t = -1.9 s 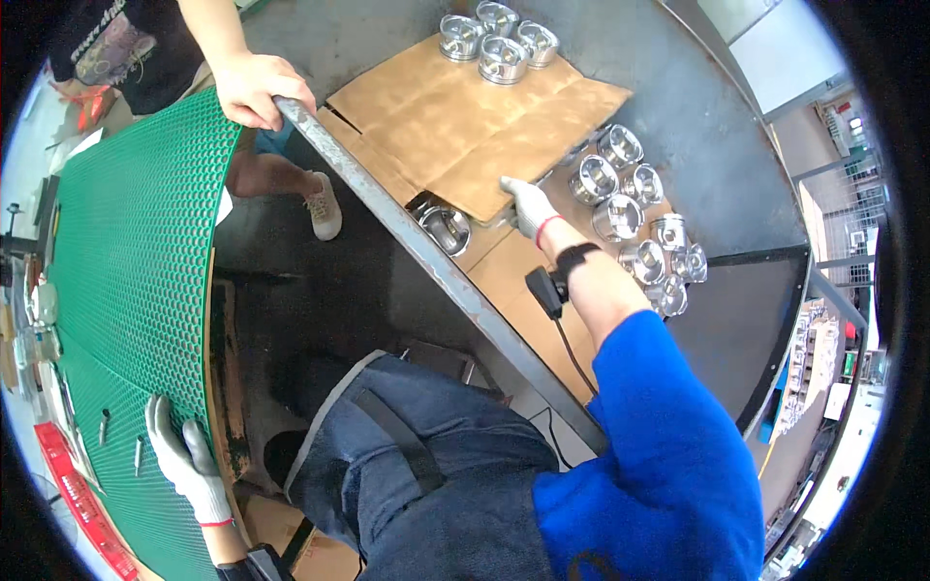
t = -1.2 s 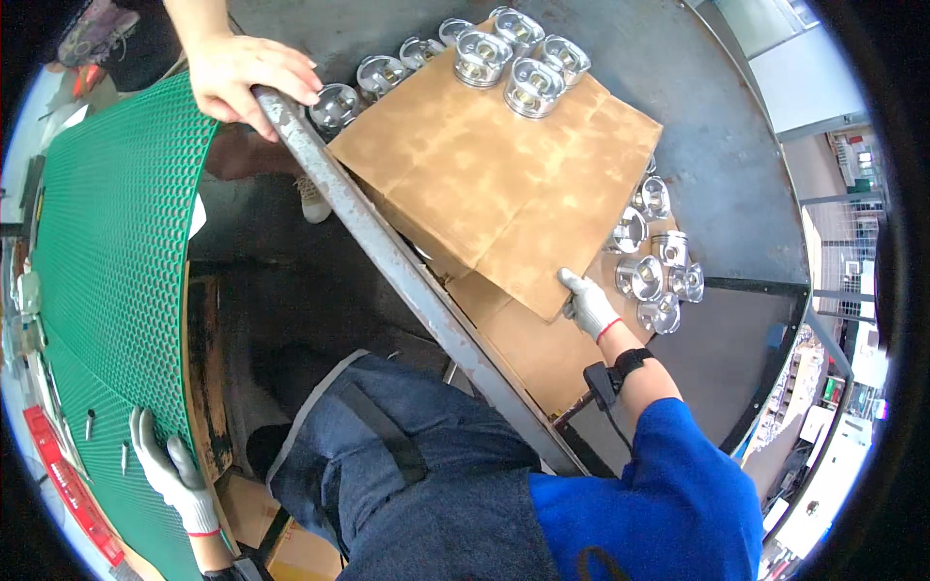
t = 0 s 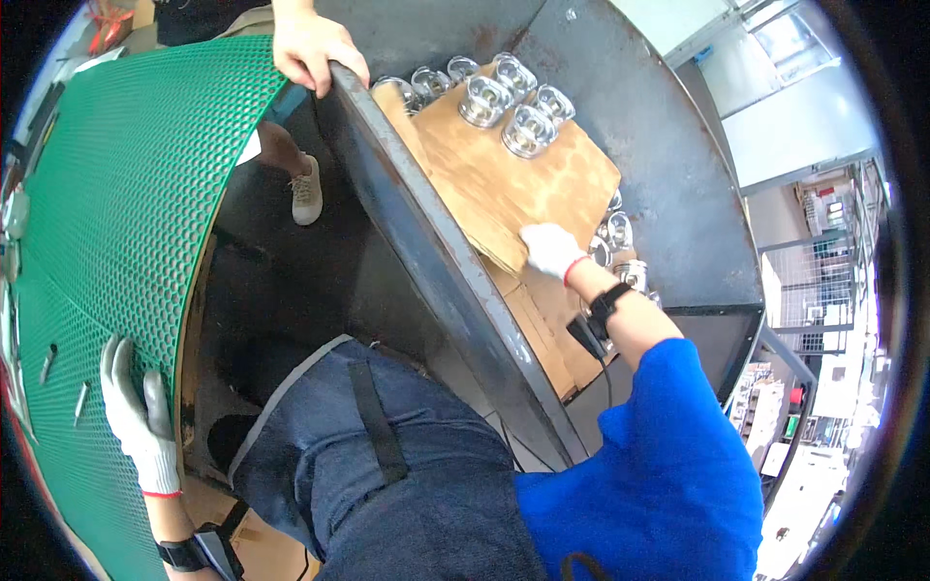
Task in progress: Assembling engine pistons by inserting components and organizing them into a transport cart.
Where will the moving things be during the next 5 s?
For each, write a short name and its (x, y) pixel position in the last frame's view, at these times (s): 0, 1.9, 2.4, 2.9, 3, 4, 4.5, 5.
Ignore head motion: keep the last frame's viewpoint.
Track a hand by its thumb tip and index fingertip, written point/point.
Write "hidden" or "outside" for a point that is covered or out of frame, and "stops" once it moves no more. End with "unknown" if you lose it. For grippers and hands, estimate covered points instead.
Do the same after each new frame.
brown cardboard sheet: (511, 177) (563, 181) (563, 181) hidden hidden hidden hidden hidden
silver engine piston: (529, 132) hidden (620, 219) (204, 443) (130, 475) (141, 543) (143, 519) (133, 508)
silver engine piston: (551, 106) hidden (622, 195) (77, 415) (70, 471) (85, 490) stops
slim silver deburring tool: (81, 402) (81, 402) (81, 402) (81, 402) (80, 401) (74, 390) (140, 494) (131, 501)
left hand: (144, 372)/(121, 343) (177, 352)/(143, 321) (194, 403)/(151, 369) (163, 539)/(146, 537) (160, 537)/(145, 534) (163, 552)/(146, 542) (144, 516)/(109, 502) (130, 501)/(94, 482)
right hand: (527, 247)/(524, 246) (561, 206)/(561, 202) (643, 204)/(646, 180) (148, 413)/(101, 390) (101, 464)/(80, 459) (90, 371)/(77, 358) (159, 482)/(144, 487) (139, 488)/(132, 483)

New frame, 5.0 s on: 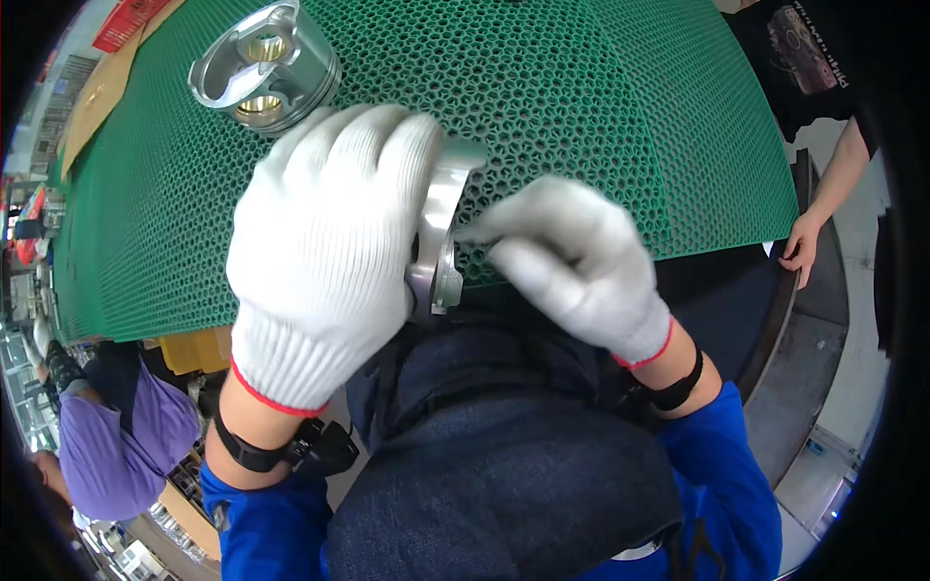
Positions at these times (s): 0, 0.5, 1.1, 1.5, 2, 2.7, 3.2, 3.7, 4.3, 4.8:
silver engine piston: (418, 225) (421, 193) (305, 190) (356, 201) (462, 248) (453, 204) (321, 208) (310, 224) (118, 170) (118, 170)
silver engine piston: (267, 68) (267, 68) (267, 68) (267, 68) (267, 68) (267, 68) (267, 68) (267, 68) (284, 64) (275, 261)
slim silver deburring tool: (471, 235) (460, 215) (500, 230) (524, 241) (553, 253) (516, 270) (587, 215) (591, 197) (594, 180) (608, 169)
left hand: (413, 208)/(424, 118) (419, 141)/(432, 83) (270, 170)/(261, 110) (313, 275)/(228, 203) (437, 232)/(466, 155) (465, 122)/(478, 86) (271, 202)/(229, 123) (291, 311)/(297, 254) (239, 109)/(250, 42) (291, 302)/(270, 281)
right hand: (503, 246)/(492, 223) (488, 225)/(478, 203) (593, 272)/(573, 261) (547, 325)/(523, 331) (564, 258)/(542, 269) (532, 276)/(560, 259) (584, 225)/(597, 219) (597, 183)/(602, 177) (595, 188)/(601, 180) (613, 174)/(613, 166)

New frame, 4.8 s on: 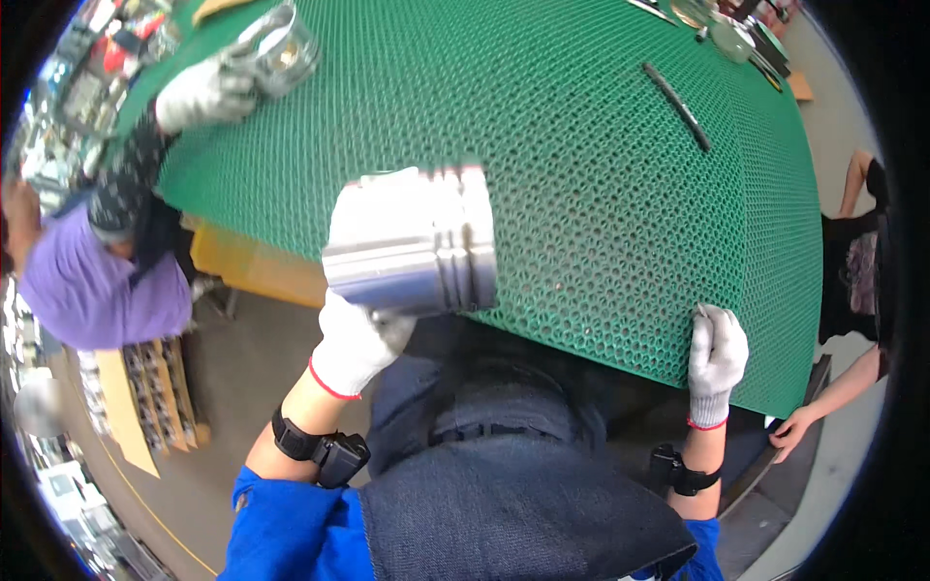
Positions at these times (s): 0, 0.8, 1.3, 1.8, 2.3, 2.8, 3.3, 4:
silver engine piston: (411, 241) (422, 168) (459, 201) (601, 310) (619, 287) (599, 259) (533, 210) (679, 321)
slim silver deburring tool: (699, 311) (694, 311) (691, 311) (608, 331) (587, 292) (561, 350) hidden hidden
left hand: (406, 286)/(400, 256) (369, 214)/(368, 169) (428, 246)/(473, 203) (556, 284)/(607, 230) (597, 246)/(621, 204) (612, 196)/(633, 173) (487, 296)/(399, 159) (612, 298)/(660, 253)
right hand: (698, 315)/(700, 309) (702, 316)/(704, 311) (693, 315)/(698, 307) (628, 348)/(624, 343) (613, 312)/(614, 311) (589, 362)/(614, 361) (606, 393)/(586, 394) (660, 319)/(627, 331)

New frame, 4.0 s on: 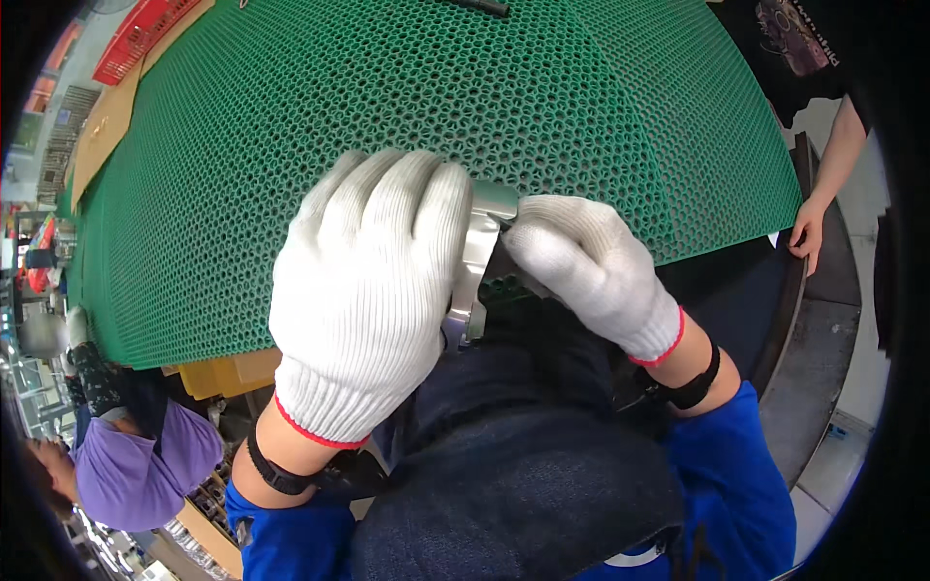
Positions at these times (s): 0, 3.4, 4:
silver engine piston: (453, 261) (108, 311) hidden
left hand: (444, 248)/(456, 169) (555, 275)/(565, 201) (297, 258)/(284, 211)

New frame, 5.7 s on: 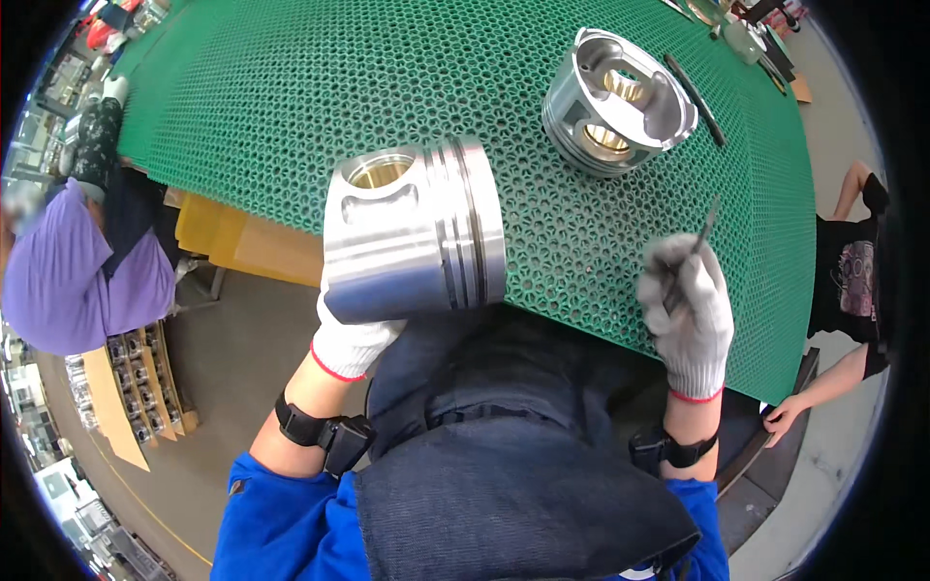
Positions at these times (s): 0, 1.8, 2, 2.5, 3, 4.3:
silver engine piston: (414, 229) (604, 315) (640, 320) (613, 270) (603, 243) (489, 231)
slim silver deburring tool: (703, 232) hidden (641, 327) (624, 305) (598, 379) hidden
left hand: (409, 284)/(408, 240) (574, 300)/(624, 235) (567, 291)/(626, 229) (611, 200)/(632, 166) (589, 169)/(614, 135) (464, 192)/(476, 121)
right hand: (691, 251)/(660, 241) (638, 343)/(606, 329) (633, 336)/(622, 329) (621, 313)/(635, 314) (614, 389)/(621, 376) (743, 561)/(729, 578)

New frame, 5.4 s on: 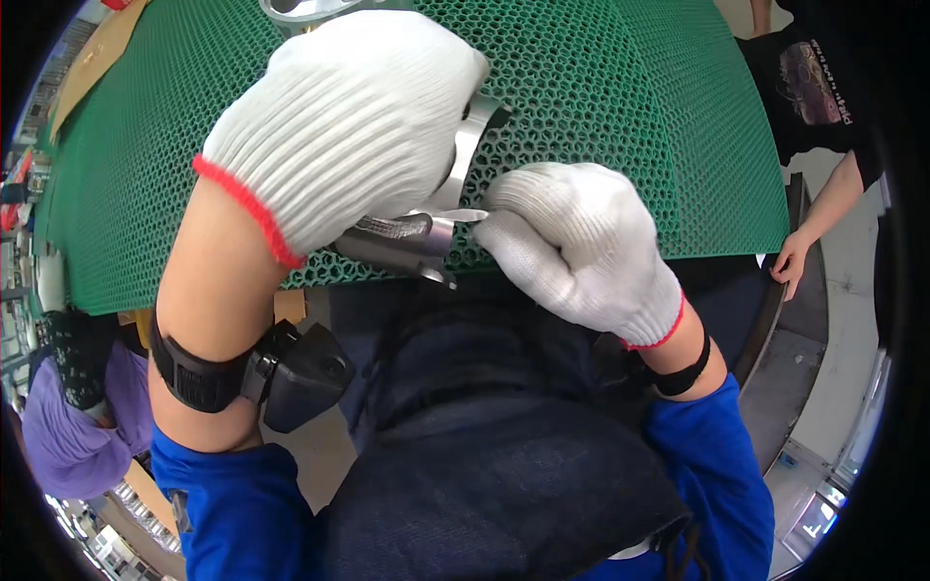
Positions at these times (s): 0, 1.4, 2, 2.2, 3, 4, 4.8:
silver engine piston: (421, 196) (82, 150) (82, 150) (82, 150) hidden hidden hidden
silver engine piston: (323, 12) outside (299, 248) (298, 246) (208, 206) (459, 197) (423, 143)
slim silver deburring tool: (464, 215) (603, 162) (613, 153) (614, 157) (608, 152) hidden (556, 159)
left hand: (439, 137)/(462, 69) (327, 34)/outside (306, 296)/(295, 266) (314, 303)/(304, 268) (155, 229)/(196, 164) (453, 187)/(432, 149) (424, 84)/(428, 51)
right hand: (473, 231)/(500, 223) (601, 173)/(608, 163) (618, 157)/(619, 149) (617, 158)/(620, 149) (615, 159)/(618, 148) (540, 189)/(532, 178) (567, 180)/(558, 156)

